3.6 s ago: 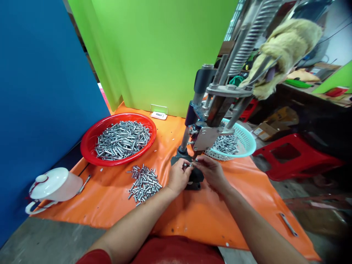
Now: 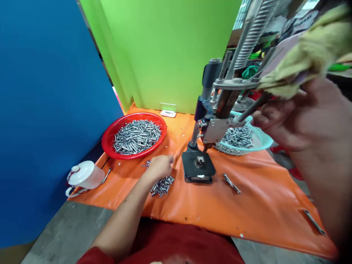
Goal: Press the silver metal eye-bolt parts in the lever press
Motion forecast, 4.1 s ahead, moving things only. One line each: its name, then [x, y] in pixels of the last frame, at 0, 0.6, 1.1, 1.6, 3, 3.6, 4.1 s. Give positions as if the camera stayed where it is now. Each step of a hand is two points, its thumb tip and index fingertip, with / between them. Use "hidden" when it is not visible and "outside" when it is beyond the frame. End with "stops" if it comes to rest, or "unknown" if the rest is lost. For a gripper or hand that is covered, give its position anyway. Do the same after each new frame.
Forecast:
press lever wrapped in yellow cloth: [305, 57] [295, 40] stops
silver eye-bolt part: hidden [164, 164] [180, 163] [189, 162] [197, 161] [199, 170] [208, 180]
silver metal pin: hidden hidden hidden hidden [234, 187] [233, 191] [221, 178]
left hand: [170, 165]/[173, 164] [163, 165]/[164, 164] [188, 168]/[188, 167] [197, 164]/[196, 162] [199, 163]/[197, 158] [204, 170]/[202, 163] [215, 181]/[215, 185]
right hand: [328, 72]/[262, 89] [211, 170]/[208, 167] [200, 173]/[197, 170] [204, 164]/[203, 162] [221, 166]/[219, 167] [236, 192]/[239, 195] [220, 181]/[216, 177]

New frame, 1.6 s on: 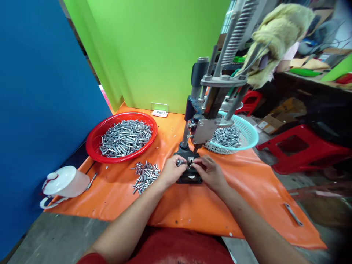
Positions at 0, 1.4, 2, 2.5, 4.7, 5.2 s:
silver eye-bolt part: [180, 163] [188, 161] [190, 171] [198, 181] [188, 161] [189, 160]
silver metal pin: hidden [223, 186] [223, 190] [210, 179] [193, 158] [193, 157]
left hand: [187, 165]/[186, 163] [190, 163]/[188, 159] [194, 171]/[193, 164] [205, 182]/[205, 185] [194, 159]/[195, 161] [194, 160]/[193, 158]
right hand: [194, 165]/[193, 163] [210, 166]/[209, 167] [225, 191]/[228, 193] [209, 182]/[206, 178] unknown

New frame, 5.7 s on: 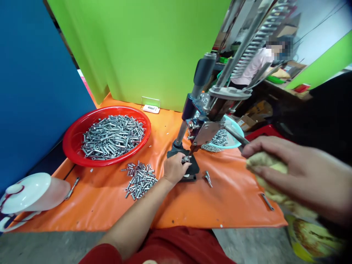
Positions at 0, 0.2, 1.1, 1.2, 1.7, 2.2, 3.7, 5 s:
press lever wrapped in yellow cloth: [275, 180] [245, 182] [284, 94] [278, 62] [288, 50] [288, 50] [288, 50] hidden
silver eye-bolt part: [185, 159] [185, 159] [167, 160] [158, 165] hidden hidden hidden hidden
silver eye-bolt part: hidden hidden hidden hidden [178, 164] [179, 164] [182, 159] [183, 160]
silver metal pin: hidden hidden [211, 180] [211, 180] hidden hidden [192, 157] [188, 156]
left hand: [190, 162]/[186, 158] [190, 162]/[186, 158] [171, 164]/[172, 164] [159, 168]/[159, 168] [184, 166]/[180, 164] [186, 168]/[183, 160] [190, 160]/[187, 159] [189, 159]/[189, 160]
right hand: [246, 169]/[244, 158] [235, 169]/[232, 163] [282, 97]/[247, 112] [286, 78]/[242, 97] [196, 168]/[194, 167] [192, 164]/[189, 162] [196, 157]/[196, 157] unknown

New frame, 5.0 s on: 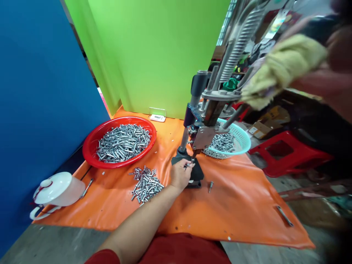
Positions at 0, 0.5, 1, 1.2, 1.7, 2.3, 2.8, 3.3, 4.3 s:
press lever wrapped in yellow cloth: hidden hidden [281, 172] [239, 175] [217, 163] [295, 90] [266, 65] stops
silver eye-bolt part: [187, 165] [188, 164] [188, 164] [189, 165] [188, 165] [171, 161] hidden hidden hidden
silver eye-bolt part: hidden hidden hidden hidden hidden hidden hidden [171, 181] [187, 165]
silver metal pin: [211, 187] [211, 187] [211, 187] [211, 187] [211, 187] [211, 187] [211, 187] [204, 182] [192, 166]
left hand: [193, 164]/[192, 165] [193, 164]/[193, 165] [193, 168]/[189, 163] [193, 168]/[189, 164] [194, 166]/[190, 162] [175, 150]/[175, 156] [161, 183]/[163, 181] [170, 183]/[173, 182] [189, 169]/[191, 163]

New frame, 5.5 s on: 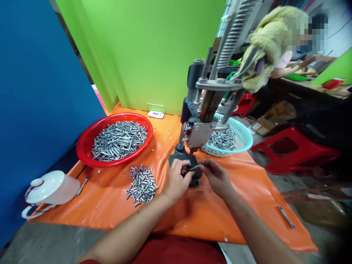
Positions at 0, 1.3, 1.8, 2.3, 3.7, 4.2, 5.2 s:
press lever wrapped in yellow cloth: [272, 44] hidden hidden [250, 177] [266, 50] stops
silver eye-bolt part: [185, 170] [184, 164] [185, 163] [187, 163] hidden hidden hidden
silver metal pin: [194, 168] [191, 160] [192, 160] hidden hidden hidden hidden
left hand: [192, 171]/[191, 167] [190, 161]/[190, 166] [189, 161]/[189, 164] [189, 167]/[185, 163] [157, 177]/[155, 170] [155, 174]/[154, 170] [153, 173]/[153, 170]

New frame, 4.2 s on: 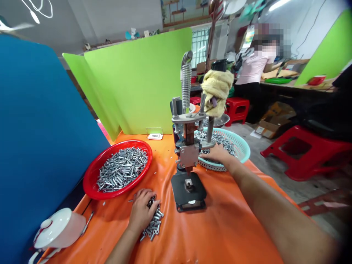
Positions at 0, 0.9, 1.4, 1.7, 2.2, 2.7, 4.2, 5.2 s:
handful of silver metal pins: hidden hidden [213, 151] [235, 154] [221, 208] [219, 215] stops
silver eye-bolt part: hidden hidden hidden hidden hidden hidden [179, 214] [184, 192]
left hand: [158, 199]/[158, 195] [157, 199]/[156, 196] [131, 192]/[137, 190] [134, 193]/[136, 191] [139, 193]/[144, 193] [149, 191]/[149, 192] [183, 214]/[183, 216] [187, 196]/[185, 184]

